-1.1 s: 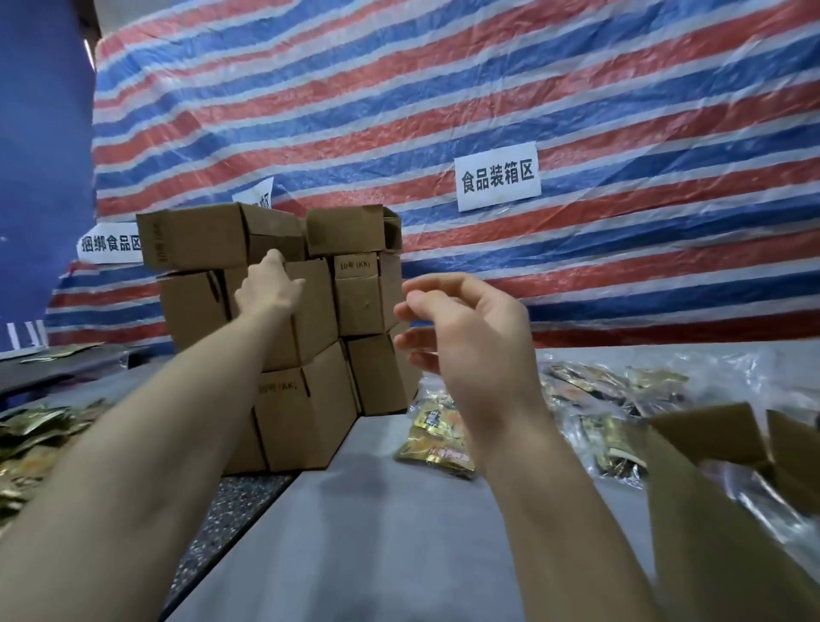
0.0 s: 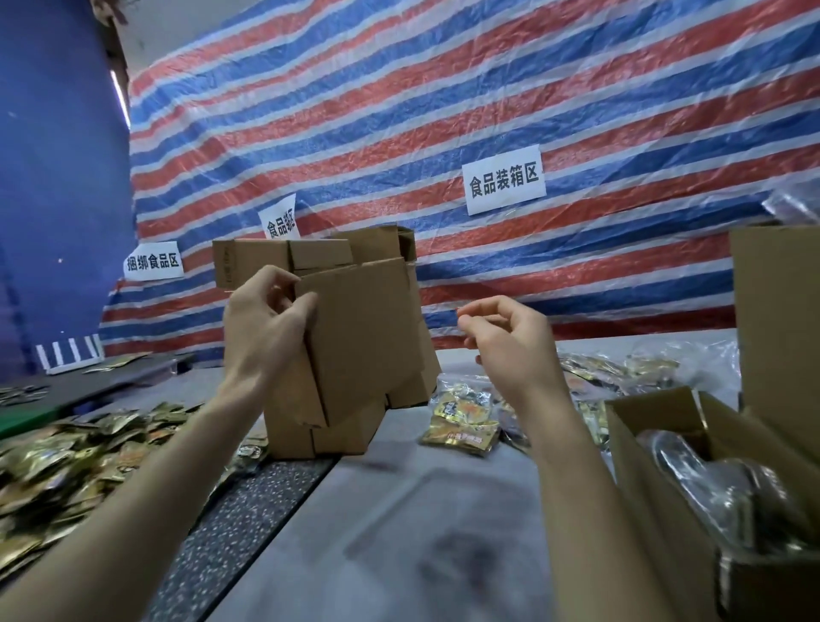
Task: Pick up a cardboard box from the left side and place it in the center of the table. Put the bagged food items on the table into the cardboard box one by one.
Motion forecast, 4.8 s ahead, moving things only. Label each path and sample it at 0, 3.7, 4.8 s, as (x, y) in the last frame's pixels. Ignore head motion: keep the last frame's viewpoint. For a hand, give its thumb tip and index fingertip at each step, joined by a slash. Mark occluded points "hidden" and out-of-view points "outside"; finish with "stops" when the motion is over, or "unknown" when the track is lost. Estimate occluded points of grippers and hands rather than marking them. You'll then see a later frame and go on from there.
open brown cardboard box: (348, 340) (426, 575) (450, 583)
left hand: (313, 293)/(307, 292) (362, 594)/(371, 524) (378, 617)/(391, 537)
right hand: (462, 310)/(455, 313) (494, 435)/(497, 444) (487, 431)/(487, 435)

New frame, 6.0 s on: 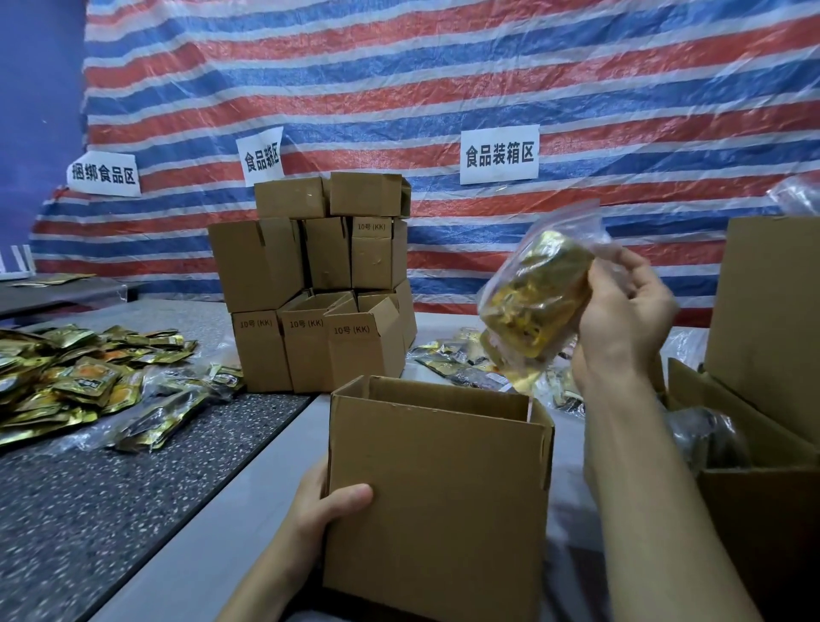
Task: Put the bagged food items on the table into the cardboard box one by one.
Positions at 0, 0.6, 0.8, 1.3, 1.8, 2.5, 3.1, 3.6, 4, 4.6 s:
open brown cardboard box: (438, 498) (453, 482) (455, 483) (455, 486) (456, 487) (453, 479) (468, 489) (456, 479) stops
clear zip bag of gold snack packets: (541, 292) (463, 351) (468, 365) (461, 401) (441, 370) (438, 371) (439, 420) (436, 408) (415, 411) (385, 434)
left hand: (372, 500)/(387, 459) (406, 519)/(373, 438) (408, 522)/(377, 440) (407, 513)/(386, 446) (401, 513)/(386, 447) (402, 520)/(372, 431) (415, 536)/(384, 442) (412, 531)/(376, 423) stops
right hand: (593, 262)/(600, 243) (488, 279)/(488, 287) (487, 308)/(503, 313) (491, 415)/(454, 421) (465, 298)/(454, 332) (487, 309)/(471, 330) (479, 373)/(477, 381) (497, 380)/(491, 376) (431, 402)/(438, 402) (401, 412)/(407, 431)

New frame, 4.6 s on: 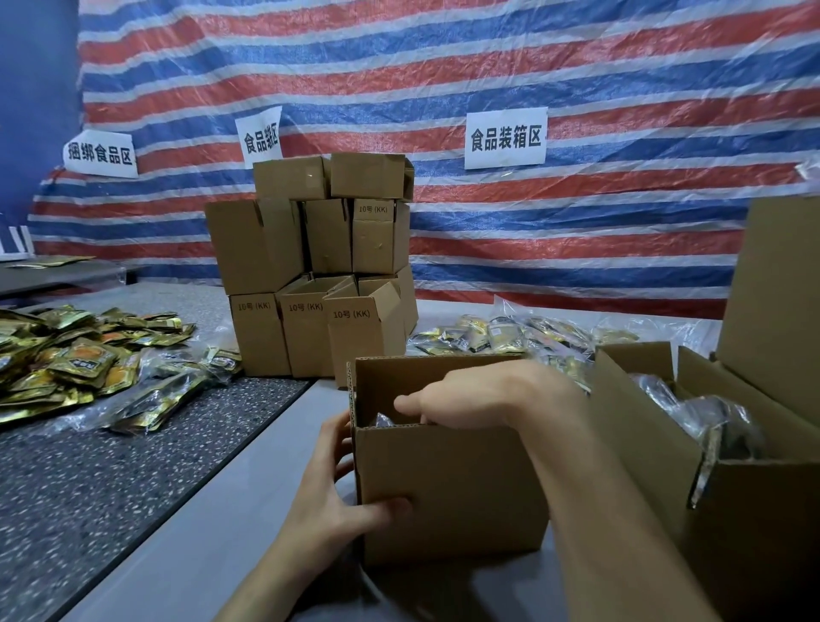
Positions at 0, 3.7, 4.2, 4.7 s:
open brown cardboard box: (454, 468) hidden (420, 466) (432, 474)
clear zip bag of yellow and black snack packets: hidden (571, 375) (547, 370) (545, 361)

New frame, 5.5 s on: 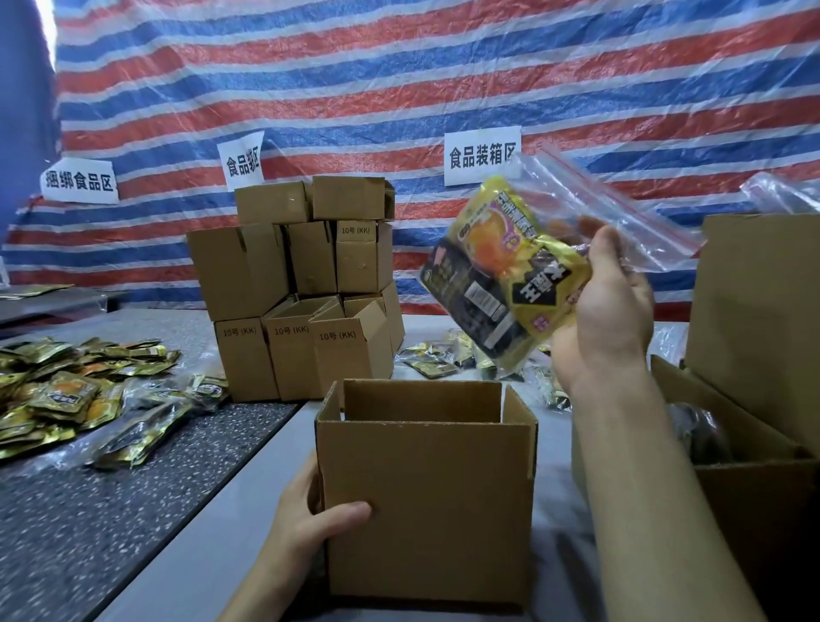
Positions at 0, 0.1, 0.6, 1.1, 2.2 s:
clear zip bag of yellow and black snack packets: (525, 263) (514, 260) (420, 365) (426, 378) (416, 409)
right hand: (597, 229)/(574, 246) (589, 226)/(562, 233) (446, 311)/(427, 331) (457, 326)/(442, 345) (426, 368)/(425, 360)

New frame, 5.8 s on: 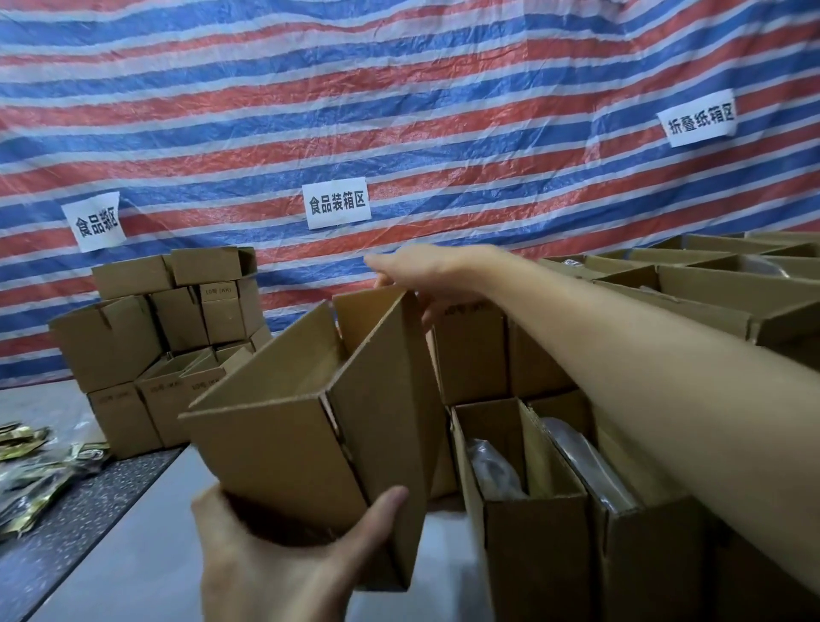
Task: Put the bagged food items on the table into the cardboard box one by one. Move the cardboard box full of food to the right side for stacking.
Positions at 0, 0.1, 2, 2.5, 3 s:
open brown cardboard box marked 10号 (KK): (218, 382) (218, 382) (218, 382) (218, 382) (213, 399)

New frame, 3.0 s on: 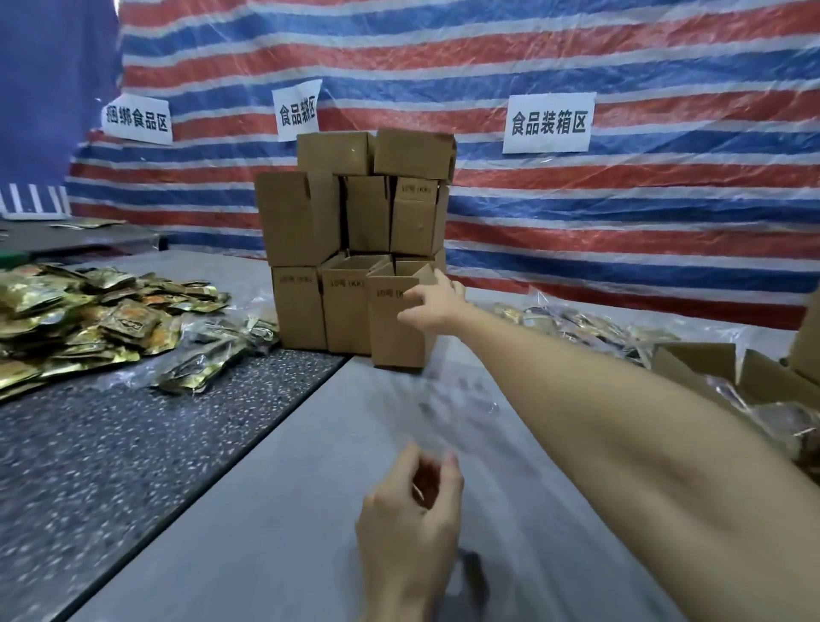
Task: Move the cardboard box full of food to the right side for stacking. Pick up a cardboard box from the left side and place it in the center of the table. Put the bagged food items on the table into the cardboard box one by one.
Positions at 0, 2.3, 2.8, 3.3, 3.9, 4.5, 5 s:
open brown cardboard box marked 10号 (KK): (401, 315) (418, 391) (438, 421) (431, 396) (432, 406) stops
clear zip bag of yellow and orange snack packets: (547, 333) (547, 333) (547, 333) (515, 312) (532, 443) (525, 424) (530, 436)
left hand: (452, 464)/(438, 477) (462, 473)/(367, 407) (448, 476)/(380, 401) (448, 475)/(375, 407) (451, 465)/(373, 409) (469, 492)/(361, 397) (469, 481)/(360, 400)
right hand: (404, 317)/(402, 297) (531, 375)/(541, 365) (570, 376)/(574, 373) (532, 322)/(525, 315) (539, 433)/(552, 410) (558, 368)/(546, 374) (572, 399)/(546, 392)

